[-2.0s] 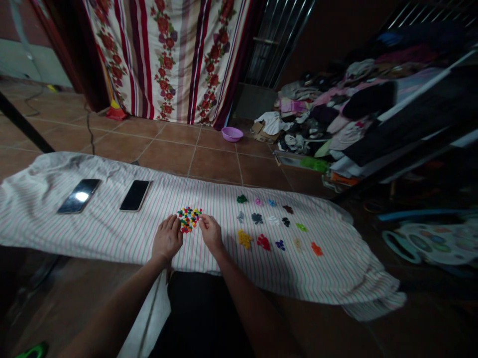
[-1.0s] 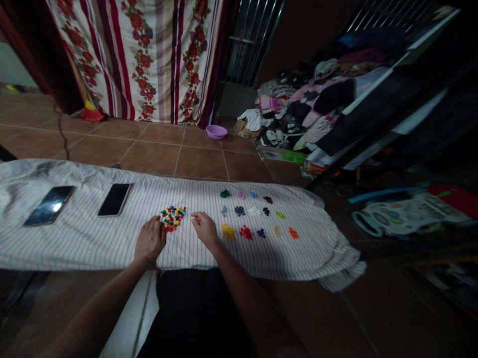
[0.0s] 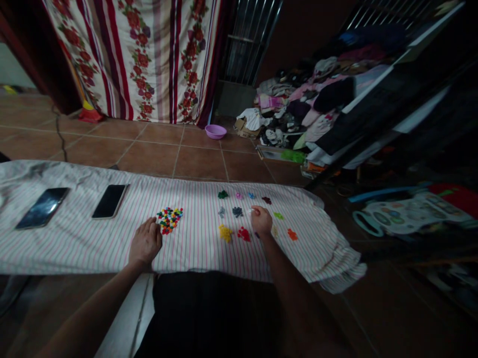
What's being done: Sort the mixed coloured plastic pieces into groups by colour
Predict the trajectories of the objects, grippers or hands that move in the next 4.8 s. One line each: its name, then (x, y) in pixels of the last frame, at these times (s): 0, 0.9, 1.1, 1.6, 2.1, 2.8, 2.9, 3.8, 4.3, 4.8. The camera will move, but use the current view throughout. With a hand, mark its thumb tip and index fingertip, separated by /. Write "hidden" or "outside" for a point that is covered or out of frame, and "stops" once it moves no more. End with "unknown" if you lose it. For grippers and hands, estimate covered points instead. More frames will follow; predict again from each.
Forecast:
right hand: (256, 213)/(251, 209) (257, 215)/(252, 211) (257, 214)/(252, 210) (238, 209)/(232, 207) (190, 218)/(184, 215) (172, 220)/(168, 218) (172, 221)/(168, 219) (171, 222)/(168, 220) (174, 220)/(171, 217) (181, 219)/(177, 215)

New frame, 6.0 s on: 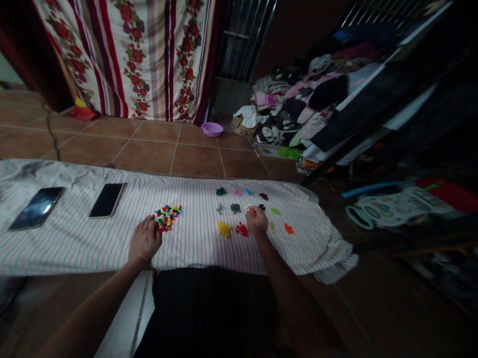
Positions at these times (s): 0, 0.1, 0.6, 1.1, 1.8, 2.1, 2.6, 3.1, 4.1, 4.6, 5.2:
small white plastic piece: hidden hidden hidden hidden hidden hidden hidden hidden (173, 213) (183, 215) (218, 207)
right hand: (250, 212)/(247, 208) (255, 213)/(252, 209) (258, 214)/(254, 211) (258, 214)/(255, 211) (205, 210)/(201, 207) (170, 216)/(165, 214) (165, 215)/(162, 216) (165, 216)/(162, 214) (172, 214)/(170, 213) (184, 218)/(182, 216) (220, 208)/(218, 206)

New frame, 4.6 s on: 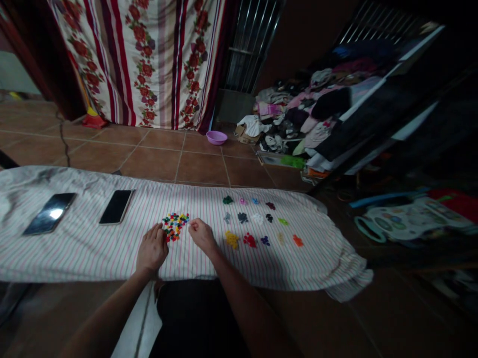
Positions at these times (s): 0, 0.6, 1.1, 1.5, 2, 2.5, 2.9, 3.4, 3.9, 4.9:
small white plastic piece: (190, 224) (225, 217) (258, 221) (260, 223) (260, 223) hidden hidden hidden hidden hidden
right hand: (191, 228)/(189, 226) (226, 217)/(224, 216) (260, 225)/(258, 222) (262, 226)/(259, 223) (262, 226)/(260, 222) (259, 225)/(260, 216) (257, 223)/(257, 216) (259, 221)/(257, 217) (225, 212)/(220, 209) (172, 217)/(170, 217)

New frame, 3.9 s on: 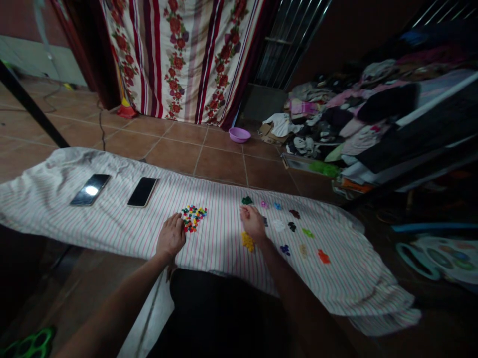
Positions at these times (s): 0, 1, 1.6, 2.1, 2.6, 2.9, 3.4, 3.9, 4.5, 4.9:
small white plastic piece: hidden hidden hidden (192, 210) (198, 211) (198, 210) (206, 216) (223, 218) (275, 226) (283, 228)
right hand: (244, 212)/(240, 209) (191, 209)/(190, 208) (191, 210)/(189, 209) (194, 212)/(193, 211) (200, 213)/(197, 209) (199, 211)/(197, 208) (207, 219)/(204, 215) (224, 222)/(221, 216) (276, 229)/(273, 224) (288, 232)/(284, 228)

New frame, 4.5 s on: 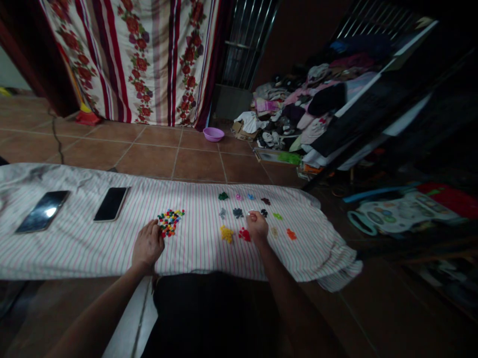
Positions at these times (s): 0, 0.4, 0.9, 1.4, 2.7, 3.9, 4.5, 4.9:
right hand: (250, 217)/(248, 214) (260, 219)/(257, 215) (260, 218)/(256, 214) (262, 217)/(258, 214) (176, 228)/(171, 225) (174, 223)/(168, 219) (184, 216)/(179, 214) (179, 215)/(174, 214)

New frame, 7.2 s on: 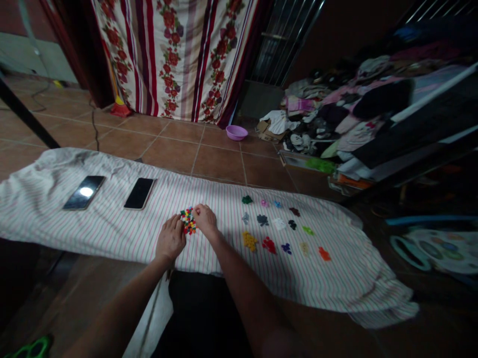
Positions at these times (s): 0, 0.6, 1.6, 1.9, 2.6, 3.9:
small white plastic piece: (193, 212) (205, 211) (215, 215) (231, 215) (282, 225) hidden
right hand: (195, 210)/(194, 211) (207, 210)/(205, 211) (216, 219)/(214, 215) (233, 218)/(229, 213) (286, 228)/(282, 224) (254, 219)/(248, 215)

